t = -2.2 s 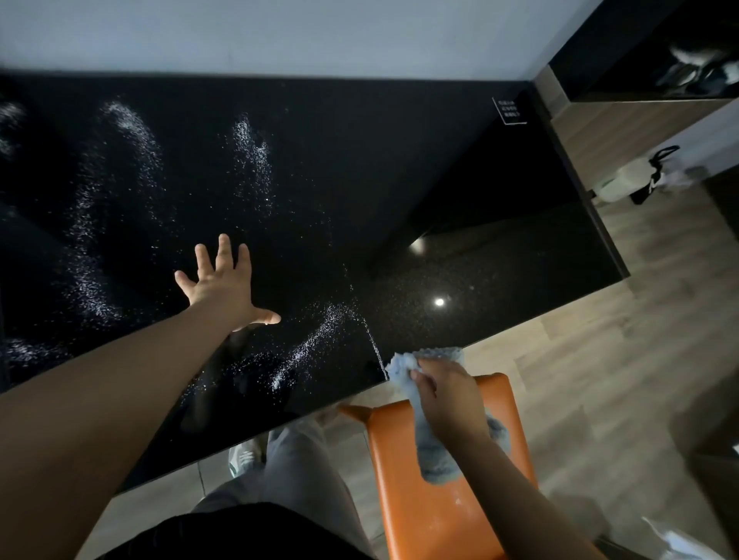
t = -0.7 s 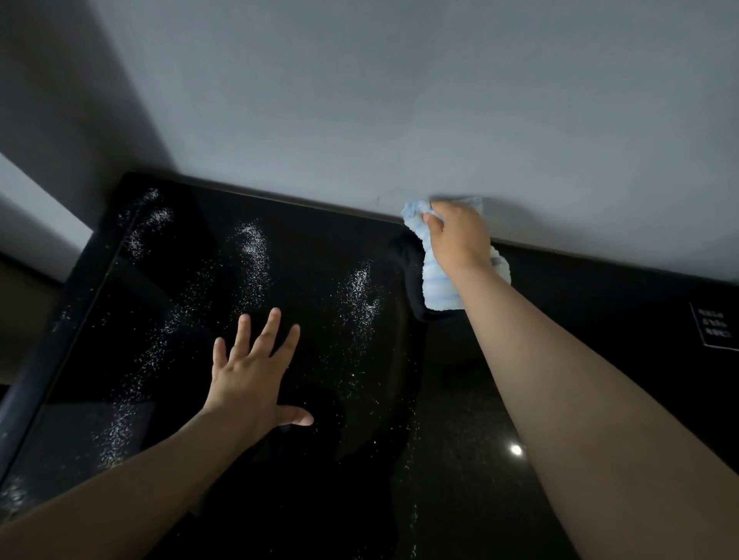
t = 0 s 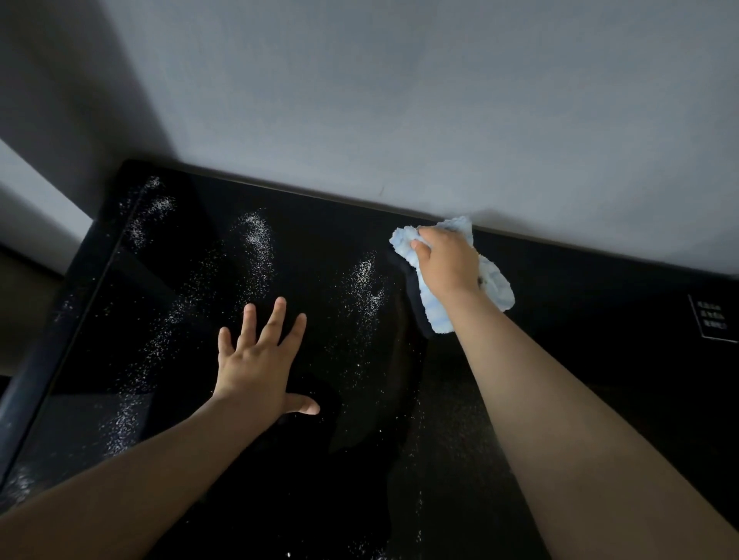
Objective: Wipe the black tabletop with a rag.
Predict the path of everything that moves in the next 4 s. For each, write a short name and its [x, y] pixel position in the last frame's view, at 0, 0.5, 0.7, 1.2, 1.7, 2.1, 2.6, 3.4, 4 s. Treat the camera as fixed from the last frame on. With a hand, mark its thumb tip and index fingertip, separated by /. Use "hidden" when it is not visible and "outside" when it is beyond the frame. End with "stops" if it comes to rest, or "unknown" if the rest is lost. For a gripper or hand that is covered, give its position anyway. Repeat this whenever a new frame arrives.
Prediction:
light blue rag: [451, 274] [453, 311] [453, 330] [455, 379] [456, 445] [455, 485] [458, 558] outside outside
left hand: [322, 406]/[300, 308] [321, 407]/[300, 307] [321, 407]/[302, 308] [321, 407]/[301, 307] [321, 405]/[299, 313] [306, 518]/[300, 409] [298, 549]/[292, 426] [298, 549]/[301, 419] [298, 552]/[301, 422]
right hand: [421, 240]/[424, 248] [418, 276]/[417, 270] [417, 296]/[417, 288] [415, 342]/[416, 326] [414, 408]/[413, 387] [411, 442]/[412, 417] [412, 506]/[412, 475] outside outside

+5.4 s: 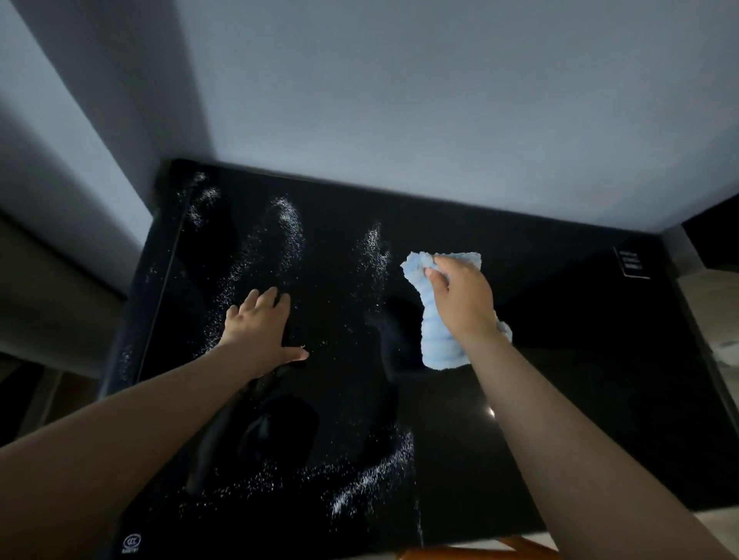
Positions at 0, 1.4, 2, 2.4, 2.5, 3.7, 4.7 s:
light blue rag: [453, 309] [419, 227] [425, 263] [427, 291] [428, 300] [436, 376] [443, 463]
left hand: [311, 351]/[285, 286] [323, 348]/[298, 272] [323, 348]/[299, 272] [323, 349]/[299, 273] [323, 348]/[299, 272] [321, 443]/[303, 352] [311, 468]/[304, 362]
right hand: [436, 268]/[431, 270] [393, 202]/[396, 211] [397, 239]/[392, 237] [396, 266]/[393, 262] [397, 274]/[394, 270] [402, 351]/[399, 341] [407, 429]/[406, 409]

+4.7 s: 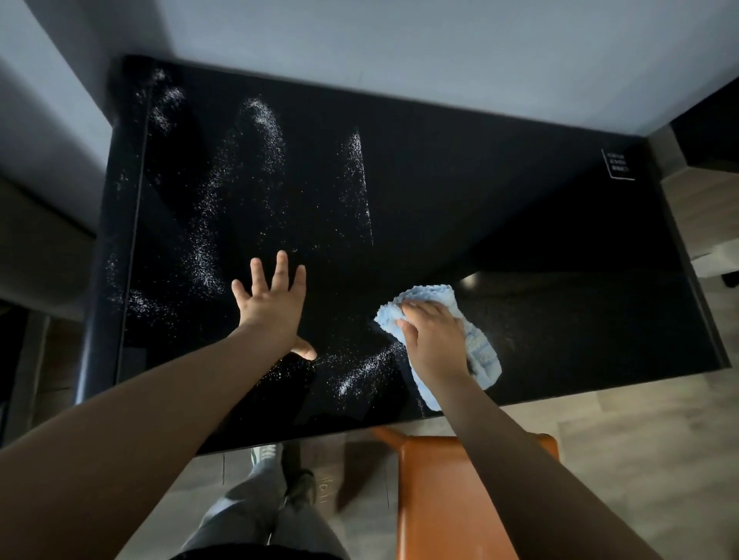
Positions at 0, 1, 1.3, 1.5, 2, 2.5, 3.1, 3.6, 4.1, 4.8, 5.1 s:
light blue rag: [439, 344] [448, 442] [448, 479] [453, 498] [454, 369] [421, 216] [380, 110] [379, 116] [384, 136] [392, 175] [398, 200]
left hand: [315, 358]/[298, 264] [316, 359]/[301, 263] [317, 358]/[300, 263] [316, 359]/[299, 265] [316, 357]/[296, 265] [307, 265]/[284, 219] [295, 234]/[255, 163] stops
right hand: [404, 317]/[402, 302] [417, 411]/[410, 391] [423, 437]/[411, 420] [431, 443]/[419, 430] [440, 323]/[431, 314] [406, 175]/[400, 180] [359, 76]/[358, 85] [350, 81]/[352, 94] [357, 108]/[358, 122] [359, 148]/[358, 153] [363, 176]/[359, 174]

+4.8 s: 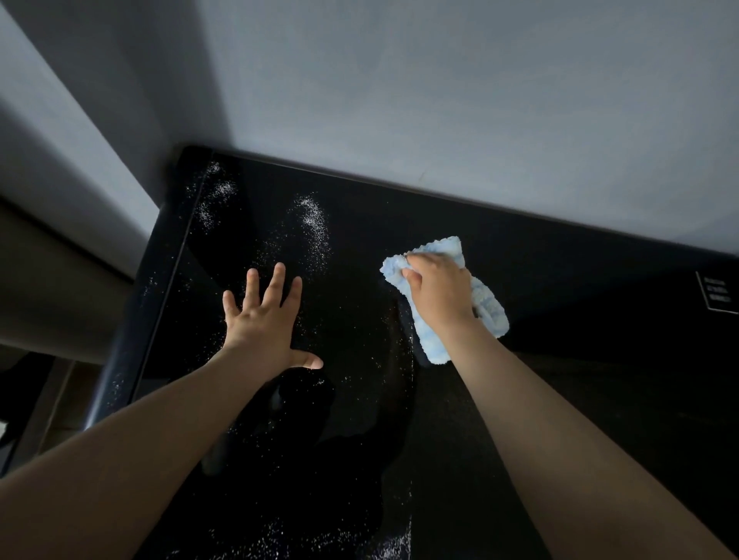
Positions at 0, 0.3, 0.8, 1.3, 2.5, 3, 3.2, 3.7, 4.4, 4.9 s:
light blue rag: [446, 299] [450, 332] [452, 371] [453, 404] [458, 539] outside outside outside outside [421, 454]
left hand: [325, 364]/[295, 274] [325, 364]/[296, 274] [324, 365]/[295, 274] [326, 430]/[309, 339] [308, 529]/[296, 404] [307, 531]/[299, 405] [305, 532]/[299, 407] [306, 531]/[301, 406] [229, 544]/[241, 437] [243, 443]/[245, 356]
right hand: [412, 265]/[409, 268] [412, 299]/[407, 292] [412, 339]/[407, 326] [412, 372]/[406, 356] [414, 492]/[409, 464] outside/[408, 534] outside outside outside/[384, 559] [406, 387]/[397, 380]

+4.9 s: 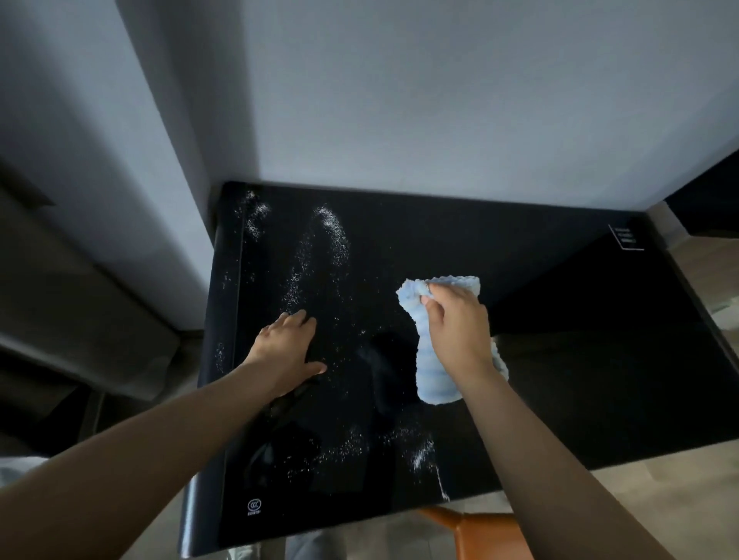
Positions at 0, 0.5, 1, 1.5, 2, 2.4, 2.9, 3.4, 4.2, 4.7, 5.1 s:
light blue rag: [450, 338] [430, 235] [408, 210] [410, 217] [415, 243] [421, 271] [430, 304] [435, 333] [447, 402] [456, 452] [462, 510]
left hand: [328, 366]/[314, 313] [342, 318]/[315, 261] [338, 328]/[311, 267] [339, 330]/[311, 269] [339, 329]/[311, 268] [339, 330]/[312, 268] [339, 330]/[312, 268] [342, 346]/[318, 282] [336, 427]/[321, 338] stops
right hand: [433, 298]/[425, 299] [416, 204]/[412, 214] [390, 181]/[390, 190] [383, 195]/[385, 205] [387, 222]/[384, 224] [391, 251]/[388, 248] [397, 284]/[394, 278] [403, 311]/[398, 302] [413, 375]/[409, 363] [424, 421]/[416, 403] [432, 471]/[423, 447]

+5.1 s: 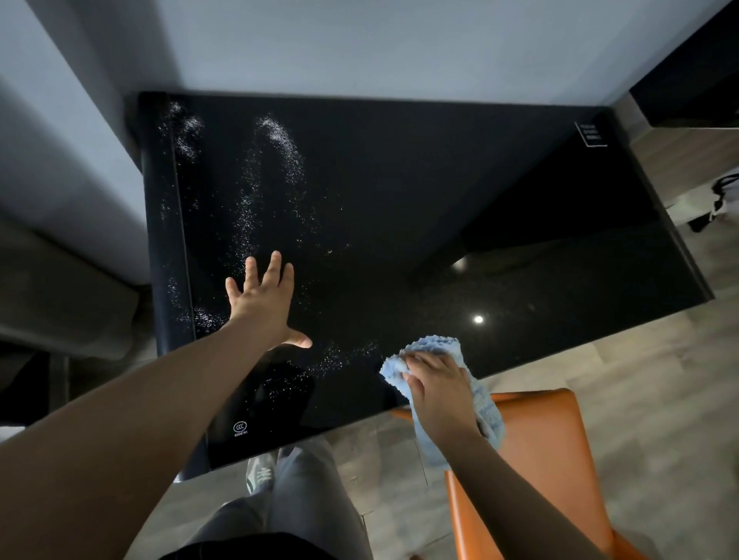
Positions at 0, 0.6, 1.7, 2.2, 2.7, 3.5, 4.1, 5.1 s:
light blue rag: [442, 400] [455, 452] [363, 157] [344, 116] [342, 120] [355, 167] [367, 205] [394, 294]
left hand: [312, 346]/[286, 262] [313, 346]/[287, 261] [277, 248]/[227, 185] [285, 245]/[226, 182] [286, 245]/[225, 180] [286, 247]/[228, 183] [286, 248]/[229, 183] [298, 351]/[243, 277]
right hand: [412, 371]/[402, 353] [426, 407]/[415, 398] [341, 121]/[341, 131] [319, 81]/[321, 91] [306, 95]/[308, 101] [319, 146]/[317, 142] [329, 186]/[325, 181] [357, 279]/[349, 267]

